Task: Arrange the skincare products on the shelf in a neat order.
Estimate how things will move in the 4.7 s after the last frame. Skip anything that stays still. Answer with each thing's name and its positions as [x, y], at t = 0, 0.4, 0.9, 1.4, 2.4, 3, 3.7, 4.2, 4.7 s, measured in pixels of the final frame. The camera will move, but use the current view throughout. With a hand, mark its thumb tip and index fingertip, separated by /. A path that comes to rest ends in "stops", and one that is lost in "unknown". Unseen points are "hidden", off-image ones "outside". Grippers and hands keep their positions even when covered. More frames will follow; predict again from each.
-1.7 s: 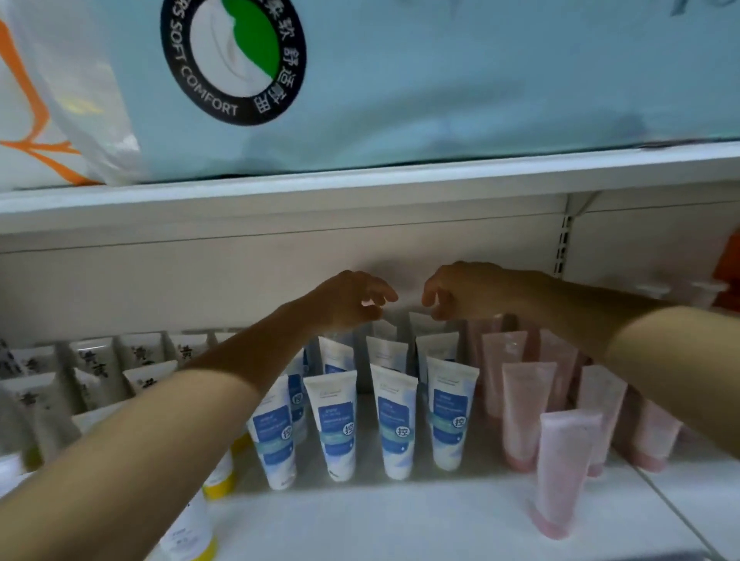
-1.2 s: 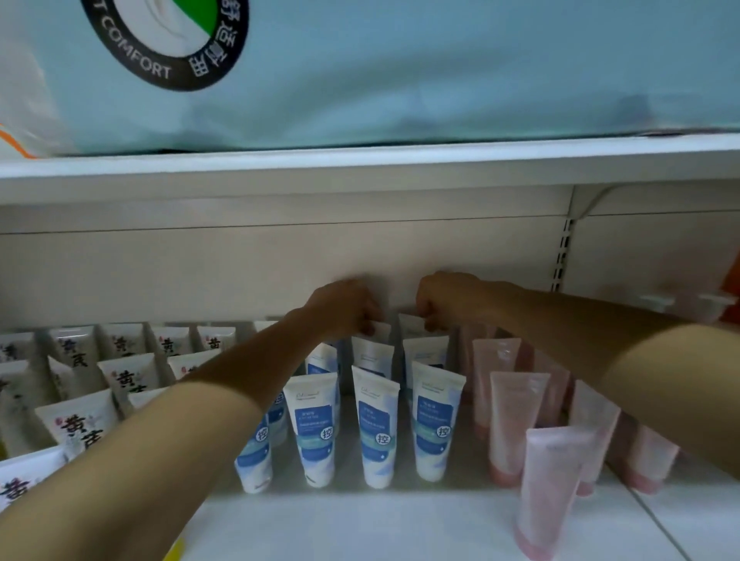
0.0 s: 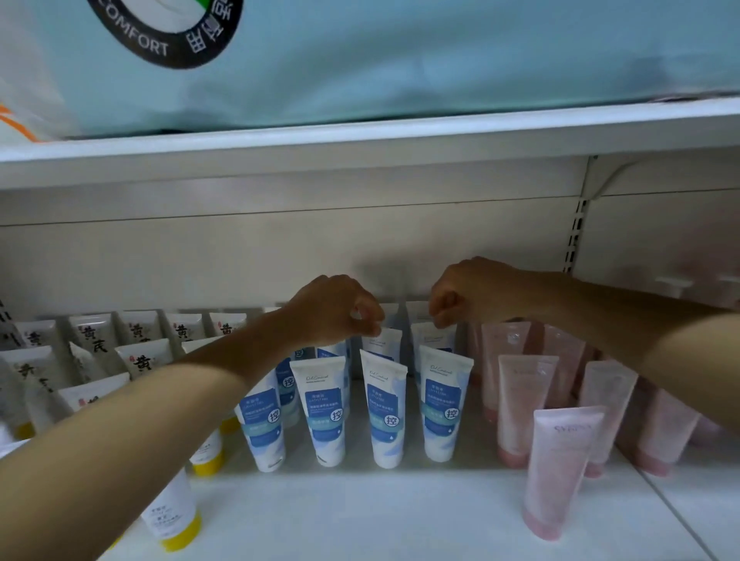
white and blue tube: [432, 339] [433, 340] [433, 339] [426, 353] stops
left hand: [381, 323]/[384, 312] [383, 327]/[381, 325] [381, 328]/[381, 328] [381, 315]/[388, 306] [387, 361]/[390, 362] [399, 378]/[400, 372] [367, 326]/[375, 318] [276, 304]/[288, 294] [284, 305]/[291, 295]
right hand: [429, 320]/[432, 316] [430, 328]/[438, 325] [431, 325]/[437, 322] [430, 313]/[429, 306] [449, 364]/[461, 361] [450, 389]/[463, 373] [429, 356]/[443, 349] [361, 321]/[367, 320] [323, 297]/[335, 295]

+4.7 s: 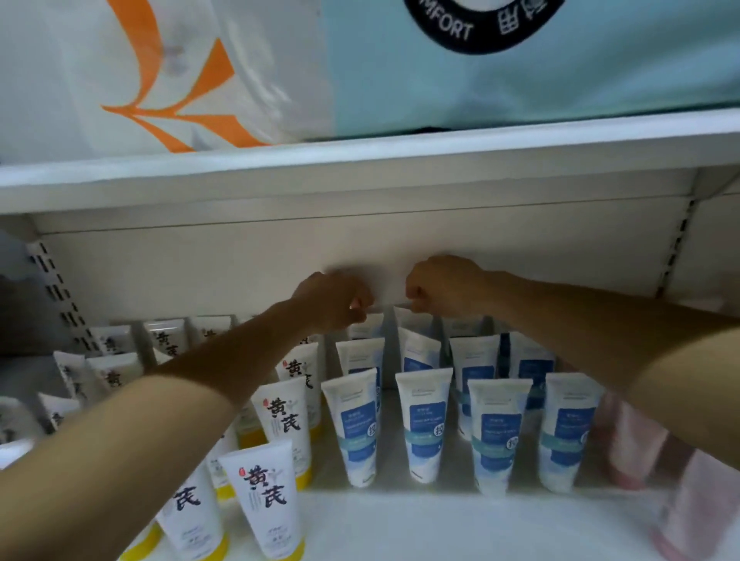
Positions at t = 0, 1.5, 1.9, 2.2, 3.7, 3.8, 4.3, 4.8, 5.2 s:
white and blue tube: [419, 352] [419, 352] [419, 352] [419, 352] [413, 354] [403, 356] stops
left hand: [366, 311]/[370, 300] [352, 308]/[360, 307] [348, 308]/[357, 307] [352, 304]/[355, 304] [363, 337]/[363, 326] [361, 330]/[361, 319] [365, 373]/[366, 372] stops
right hand: [406, 302]/[417, 300] [413, 309]/[416, 311] [409, 301]/[409, 302] [402, 312]/[409, 314] [408, 340]/[415, 336] [411, 334]/[414, 327] [409, 377]/[416, 372] [416, 376]/[423, 377] [408, 377]/[416, 375]

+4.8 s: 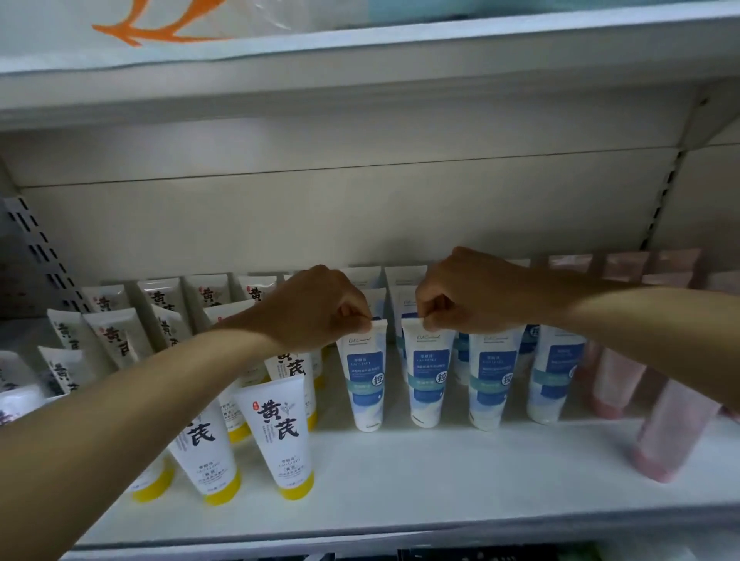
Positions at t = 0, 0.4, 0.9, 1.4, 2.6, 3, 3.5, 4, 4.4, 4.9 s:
left hand: [370, 322]/[372, 320] [372, 322]/[373, 321] [376, 326]/[376, 328] [377, 332]/[379, 327] [200, 330]/[218, 328] [189, 268]/[204, 269] [232, 307]/[233, 302] [237, 291]/[245, 296] stops
right hand: [418, 320]/[425, 322] [411, 321]/[417, 321] [413, 326]/[421, 324] [416, 317]/[419, 319] [364, 332]/[356, 330] [307, 278]/[302, 280] [287, 292]/[297, 290] [289, 298]/[302, 297] [290, 301]/[304, 300] [292, 308]/[304, 302]

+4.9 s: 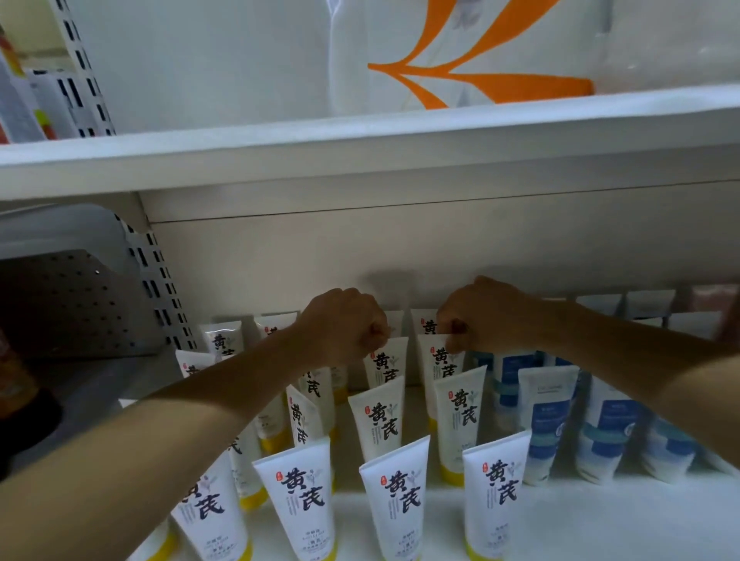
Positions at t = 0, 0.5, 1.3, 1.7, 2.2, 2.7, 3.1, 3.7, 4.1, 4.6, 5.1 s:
white tube with yellow cap: [379, 421] [379, 421] [379, 421] [384, 424] [390, 416] [391, 412] [389, 410] stops
left hand: [386, 332]/[387, 335] [383, 337]/[386, 337] [395, 333]/[398, 326] [402, 401]/[371, 391] [399, 380]/[394, 387] [399, 374]/[395, 380] [398, 376]/[399, 374] [409, 367]/[414, 341] [427, 489]/[399, 450] [423, 464]/[391, 447] [425, 460]/[402, 441]
right hand: [438, 346]/[459, 341] [436, 350]/[449, 345] [440, 329]/[433, 314] [452, 383]/[443, 362] [446, 380]/[452, 373] [444, 381]/[452, 374] [444, 381]/[453, 372] [460, 379]/[443, 365] [490, 484]/[474, 444] [484, 468]/[484, 451] [480, 471]/[477, 440]

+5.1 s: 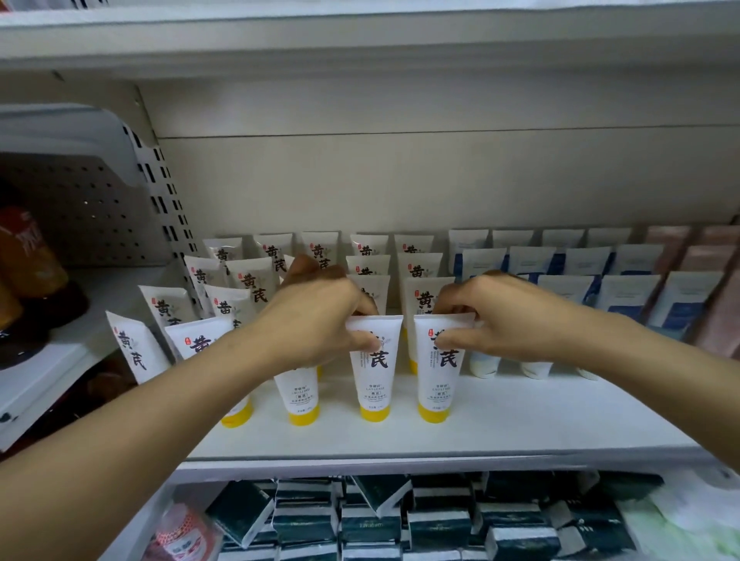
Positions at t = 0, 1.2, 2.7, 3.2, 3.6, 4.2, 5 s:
white tube with yellow cap: hidden [295, 273] [292, 270] [283, 269] [275, 262] stops
white tube with yellow cap: [252, 280] [252, 280] [253, 282] [240, 275] [235, 264] stops
left hand: [389, 331]/[373, 321] [251, 220]/[268, 217] [272, 276]/[276, 261] [275, 259]/[271, 256] [259, 237]/[267, 230] [275, 244]/[275, 245] [271, 248]/[270, 244]
right hand: [431, 340]/[434, 324] [366, 265]/[358, 264] [301, 278]/[305, 269] [291, 271]/[306, 269] [318, 231]/[322, 233] [317, 249]/[325, 247] [313, 255]/[324, 253]

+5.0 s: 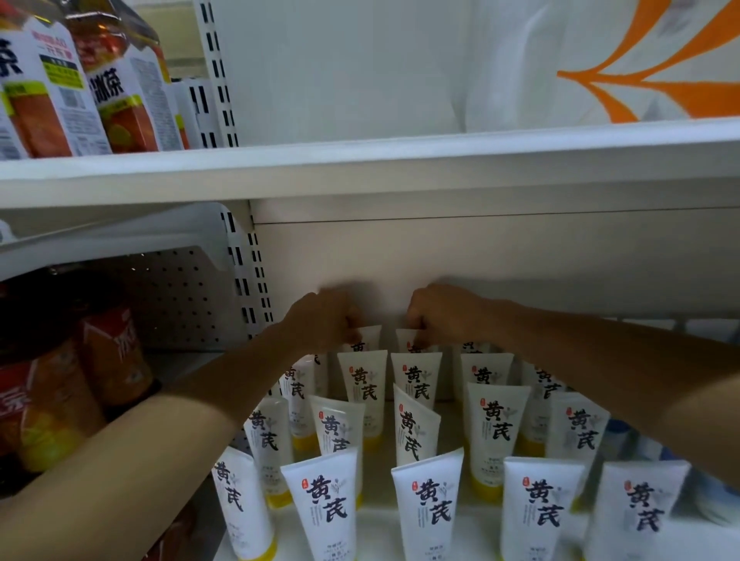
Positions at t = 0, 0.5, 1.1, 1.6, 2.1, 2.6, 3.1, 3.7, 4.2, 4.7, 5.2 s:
white tube with yellow cap: [415, 429] [415, 429] [415, 429] [415, 429] [424, 431] [427, 430] [428, 430] [427, 429] [427, 429] [428, 428] [431, 441]
white tube with yellow cap: [338, 428] [338, 428] [338, 428] [338, 428] [351, 432] [363, 439] [363, 443] [358, 435] [364, 434] [364, 435] [369, 464]
left hand: [360, 335]/[356, 330] [361, 329]/[362, 325] [358, 313]/[364, 304] [357, 375]/[361, 369] [362, 402]/[363, 404] [371, 399]/[375, 399] [368, 408]/[373, 407] [362, 396]/[366, 394] [369, 394]/[374, 394] [366, 400]/[371, 398] [370, 426]/[371, 424]
right hand: [410, 346]/[424, 344] [411, 340]/[423, 339] [420, 308]/[411, 302] [391, 385]/[419, 390] [420, 396]/[437, 406] [425, 391]/[440, 402] [423, 396]/[437, 405] [422, 396]/[433, 404] [420, 398]/[432, 403] [422, 395]/[430, 401] [413, 468]/[406, 443]

